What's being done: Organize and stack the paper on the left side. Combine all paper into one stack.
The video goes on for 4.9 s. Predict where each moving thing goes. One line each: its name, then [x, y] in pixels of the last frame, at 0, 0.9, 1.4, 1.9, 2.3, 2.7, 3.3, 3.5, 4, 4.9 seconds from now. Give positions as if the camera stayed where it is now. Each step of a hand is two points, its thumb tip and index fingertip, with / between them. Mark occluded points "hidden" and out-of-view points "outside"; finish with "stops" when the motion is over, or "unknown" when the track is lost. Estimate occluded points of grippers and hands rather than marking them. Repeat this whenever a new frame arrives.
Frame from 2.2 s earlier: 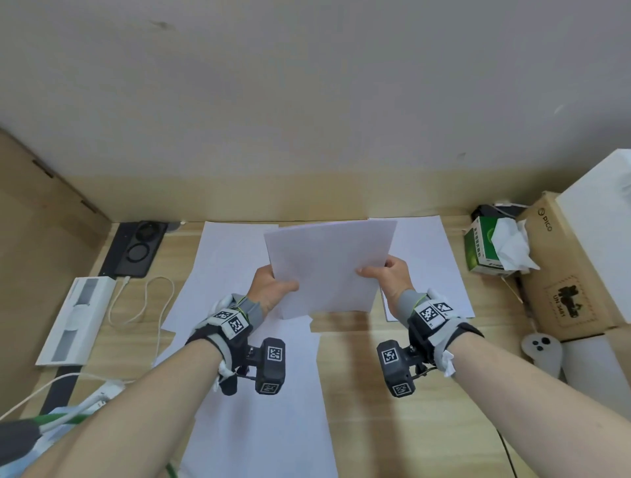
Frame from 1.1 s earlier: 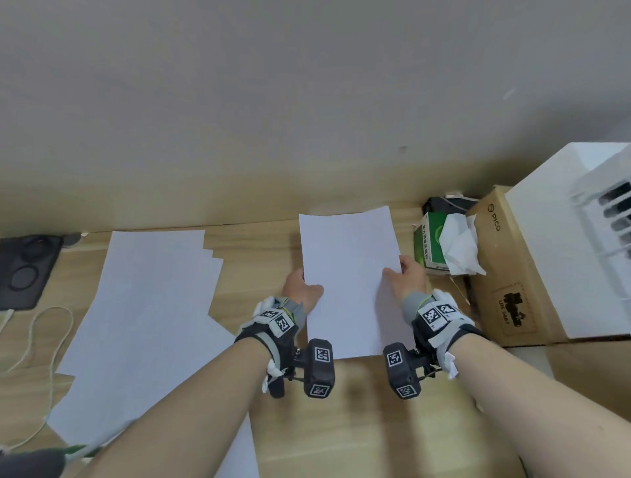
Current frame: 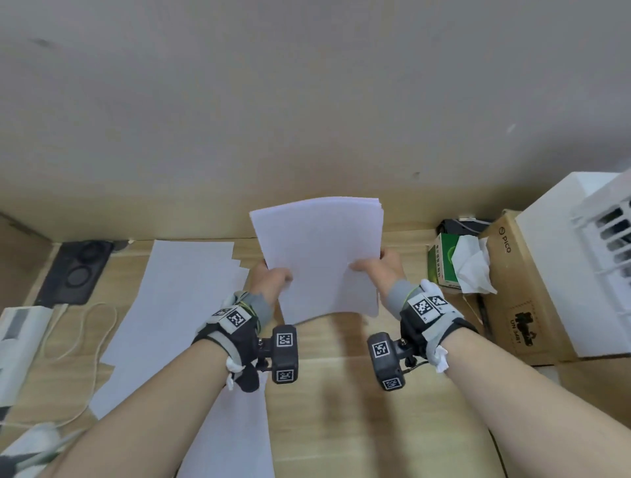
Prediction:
neat stack of white paper: [321, 258] [324, 299] [327, 291] stops
loose white paper sheets: [187, 330] [187, 330] [187, 330] [187, 330] [189, 391] [185, 409] [184, 409] [184, 408] [170, 394] [183, 343]
left hand: [292, 283]/[287, 271] [295, 295]/[295, 294] [289, 287]/[292, 281] [207, 322]/[210, 310] [150, 372]/[154, 367] [141, 444]/[149, 436] [145, 467]/[139, 439] [149, 471]/[147, 464] [114, 415]/[126, 397] [137, 373]/[147, 367]
right hand: [353, 269]/[357, 257] [352, 290]/[351, 289] [361, 283]/[361, 271] [304, 297]/[297, 287] [242, 360]/[238, 360] [254, 436]/[273, 419] [255, 463]/[260, 455] [225, 467]/[243, 463] [196, 443]/[204, 439] [221, 367]/[216, 360]

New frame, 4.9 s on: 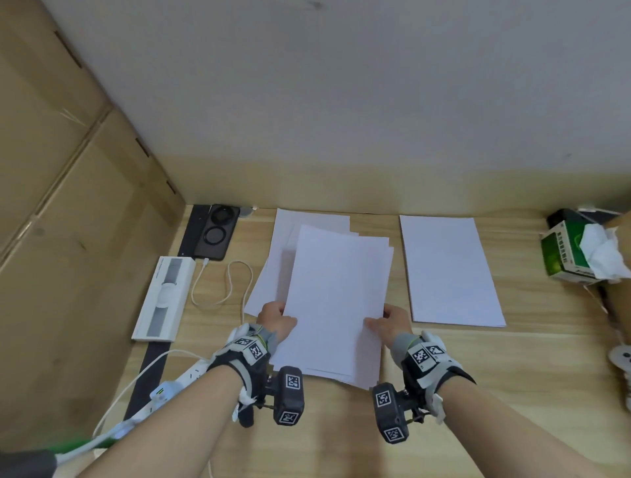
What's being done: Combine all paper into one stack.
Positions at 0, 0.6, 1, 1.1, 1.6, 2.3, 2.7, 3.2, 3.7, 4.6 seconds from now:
neat stack of white paper: [450, 269] [450, 269] [450, 269] [450, 269] [450, 269] [450, 269] [450, 269] [450, 269] [449, 277] [449, 294]
loose white paper sheets: [333, 301] [325, 289] [337, 285] [335, 282] [333, 260] [333, 241] [341, 259] [435, 269] [463, 265] hidden
left hand: [293, 323]/[299, 319] [288, 304]/[273, 286] [301, 301]/[299, 295] [297, 294]/[287, 281] [293, 287]/[300, 278] [303, 236]/[304, 223] [314, 259]/[311, 252] [405, 250]/[397, 252] [427, 262]/[424, 256] [428, 298]/[420, 288]
right hand: [370, 326]/[367, 319] [354, 307]/[362, 302] [369, 298]/[371, 299] [367, 298]/[368, 296] [362, 292]/[363, 286] [368, 245]/[368, 231] [368, 263]/[372, 243] [451, 250]/[454, 245] [492, 258]/[483, 248] [477, 296]/[473, 283]

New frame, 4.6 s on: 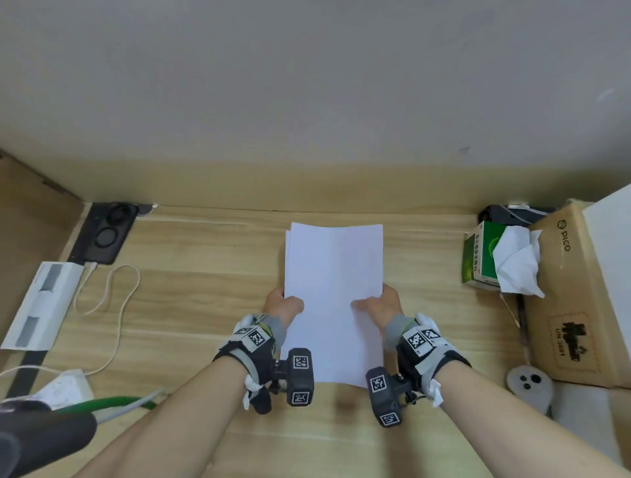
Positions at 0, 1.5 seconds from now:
neat stack of white paper: [334, 303] [292, 252]
left hand: [299, 310]/[301, 296] [262, 262]/[258, 254]
right hand: [357, 307]/[358, 292] [317, 255]/[324, 245]

